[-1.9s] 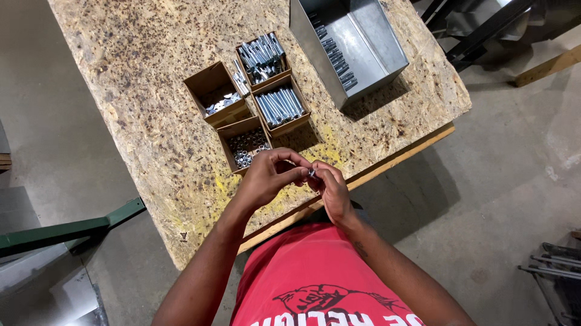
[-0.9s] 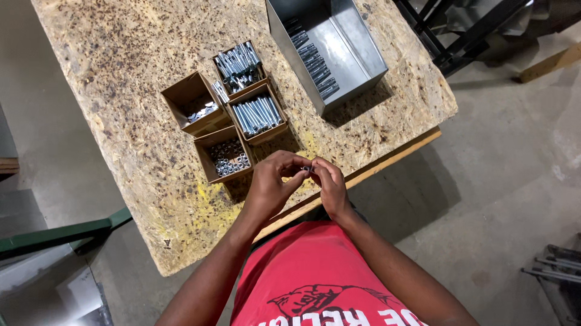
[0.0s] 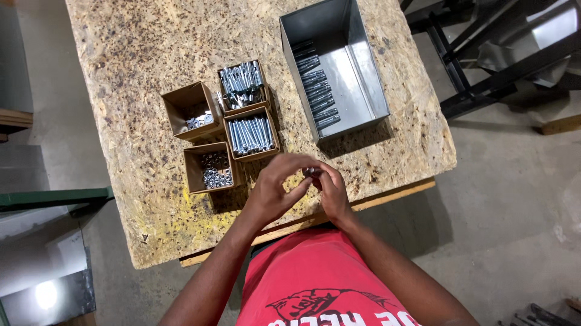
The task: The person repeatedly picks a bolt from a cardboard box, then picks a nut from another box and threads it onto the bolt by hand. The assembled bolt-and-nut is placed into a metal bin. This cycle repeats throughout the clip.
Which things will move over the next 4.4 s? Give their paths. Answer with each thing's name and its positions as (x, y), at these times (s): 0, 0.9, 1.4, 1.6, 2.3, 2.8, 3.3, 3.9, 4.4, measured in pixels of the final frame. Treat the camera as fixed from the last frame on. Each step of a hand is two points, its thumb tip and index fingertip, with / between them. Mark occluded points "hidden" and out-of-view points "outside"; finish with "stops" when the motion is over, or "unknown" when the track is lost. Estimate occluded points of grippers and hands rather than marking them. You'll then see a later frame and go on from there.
steel anchor bolt: (313, 172) (318, 159) (322, 153) (322, 155) (340, 116) (325, 132) (326, 133) (328, 126) (328, 126)
small hex nut: (310, 170) (319, 152) (322, 148) (322, 151) hidden hidden hidden hidden hidden
left hand: (309, 178)/(319, 167) (322, 156)/(326, 152) (324, 151)/(323, 145) (321, 152)/(321, 149) (300, 157)/(300, 147) (281, 169)/(284, 163) (276, 163)/(276, 159) (244, 145)/(243, 135) (252, 141)/(246, 133)
right hand: (319, 170)/(303, 165) (328, 152)/(313, 156) (328, 142)/(319, 155) (324, 146)/(321, 159) (341, 121)/(333, 116) (329, 134)/(326, 133) (329, 131)/(324, 131) (319, 133)/(314, 132) (289, 150)/(281, 145)

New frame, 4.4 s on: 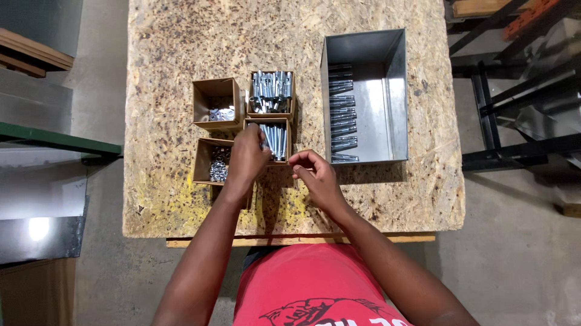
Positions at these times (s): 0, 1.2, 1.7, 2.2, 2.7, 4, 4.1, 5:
steel anchor bolt: hidden (297, 172) (284, 155) (286, 183) (302, 196) (276, 195) (275, 195) (283, 190)
metal anchor sleeve: hidden hidden (273, 146) (286, 183) (302, 196) hidden hidden hidden
flat steel washer: hidden hidden hidden hidden hidden (264, 192) (265, 192) (282, 187)
left hand: (265, 149)/(262, 140) (251, 84)/(258, 75) (261, 133)/(269, 130) (248, 126)/(250, 123) (228, 105)/(228, 107) (258, 186)/(264, 191) (259, 187)/(269, 186) (232, 158)/(232, 154)
right hand: (297, 169)/(291, 163) (299, 171)/(295, 166) (293, 160)/(291, 156) (284, 169)/(285, 176) (299, 183)/(300, 191) (277, 185)/(278, 195) (277, 187)/(277, 196) (281, 179)/(282, 187)

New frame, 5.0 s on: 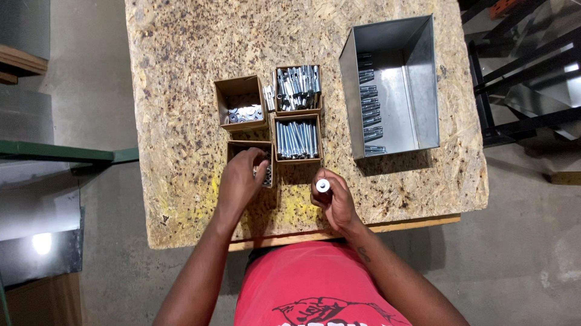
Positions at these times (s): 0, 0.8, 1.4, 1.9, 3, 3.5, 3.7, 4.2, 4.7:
steel anchor bolt: (323, 188) (349, 189) (333, 191) (300, 195) (281, 207) (288, 203) (300, 199) (334, 193) (361, 190)
flat steel washer: (322, 186) (348, 185) (332, 187) (300, 190) (278, 202) (286, 201) (298, 197) hidden hidden
small hex nut: hidden hidden hidden hidden (263, 204) (274, 204) (287, 202) (331, 193) hidden
left hand: (264, 160)/(262, 155) (253, 170)/(258, 169) (255, 167)/(257, 170) (262, 166)/(266, 165) (262, 208)/(269, 200) (275, 207)/(278, 196) (288, 207)/(289, 197) (333, 197)/(330, 190) (371, 191)/(371, 188)
right hand: (320, 178)/(322, 185) (344, 181)/(347, 188) (327, 185)/(330, 191) (300, 191)/(298, 196) (284, 202)/(282, 202) (290, 199)/(288, 200) (305, 195)/(301, 197) (337, 188)/(333, 193) (360, 186)/(355, 192)

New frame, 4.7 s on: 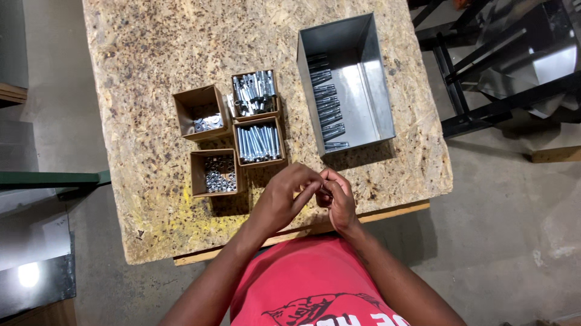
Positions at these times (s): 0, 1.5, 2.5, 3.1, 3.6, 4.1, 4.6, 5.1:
steel anchor bolt: (322, 186) (325, 192) (331, 186) (347, 194) (328, 183) (335, 96) (338, 61) (335, 61)
left hand: (321, 184)/(323, 182) (324, 187)/(325, 186) (333, 180)/(332, 174) (336, 194)/(339, 194) (315, 178)/(316, 176) (302, 177)/(303, 168) (286, 191)/(288, 186) (265, 162)/(259, 154)
right hand: (321, 181)/(318, 187) (326, 188)/(327, 192) (329, 182)/(330, 184) (340, 194)/(321, 193) (319, 186)/(321, 190) (336, 106)/(337, 102) (342, 61)/(345, 64) (340, 63)/(344, 59)

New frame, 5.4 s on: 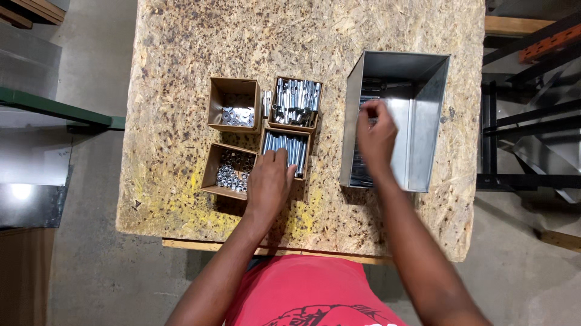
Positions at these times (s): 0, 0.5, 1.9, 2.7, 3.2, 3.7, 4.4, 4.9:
steel anchor bolt: hidden hidden (308, 151) (290, 193) (279, 207) (292, 211) (292, 210) (294, 201)
metal anchor sleeve: hidden hidden (285, 131) (291, 194) (279, 207) (292, 211) (292, 210) hidden
left hand: (295, 167)/(286, 160) (285, 151)/(288, 149) (266, 124)/(277, 120) (258, 169)/(256, 155) (238, 111)/(236, 106) (243, 86)/(245, 87) (255, 99)/(256, 95) (283, 193)/(285, 188)
right hand: (363, 113)/(362, 111) (307, 166)/(309, 157) (310, 154)/(308, 142) (294, 193)/(291, 190) (283, 209)/(280, 204) (297, 213)/(293, 208) (296, 211)/(292, 206) (299, 199)/(297, 192)

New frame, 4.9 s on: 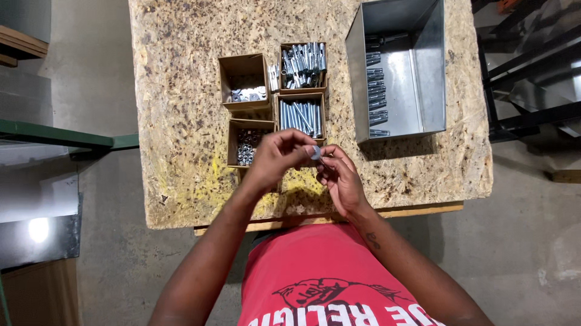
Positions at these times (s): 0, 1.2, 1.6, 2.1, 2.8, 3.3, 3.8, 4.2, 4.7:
steel anchor bolt: (320, 161) (326, 183) (318, 182) (321, 188) (302, 192) (291, 205) (290, 207) (292, 208) (293, 215)
flat steel washer: (314, 152) (326, 178) (318, 178) (321, 182) (300, 187) (290, 203) (289, 206) hidden hidden
small hex nut: hidden hidden hidden hidden (270, 179) (281, 209) (279, 212) (282, 214) hidden
left hand: (312, 149)/(313, 145) (261, 145)/(262, 149) (267, 149)/(268, 151) (259, 151)/(260, 155) (265, 179)/(271, 171) (278, 209)/(283, 204) (277, 210)/(280, 206) (277, 213)/(282, 205) (277, 223)/(288, 215)
right hand: (325, 158)/(321, 153) (334, 183)/(326, 177) (326, 182)/(318, 175) (327, 187)/(320, 179) (309, 192)/(303, 187) (293, 203)/(285, 195) (295, 207)/(286, 201) (292, 208)/(283, 200) (297, 211)/(289, 204)

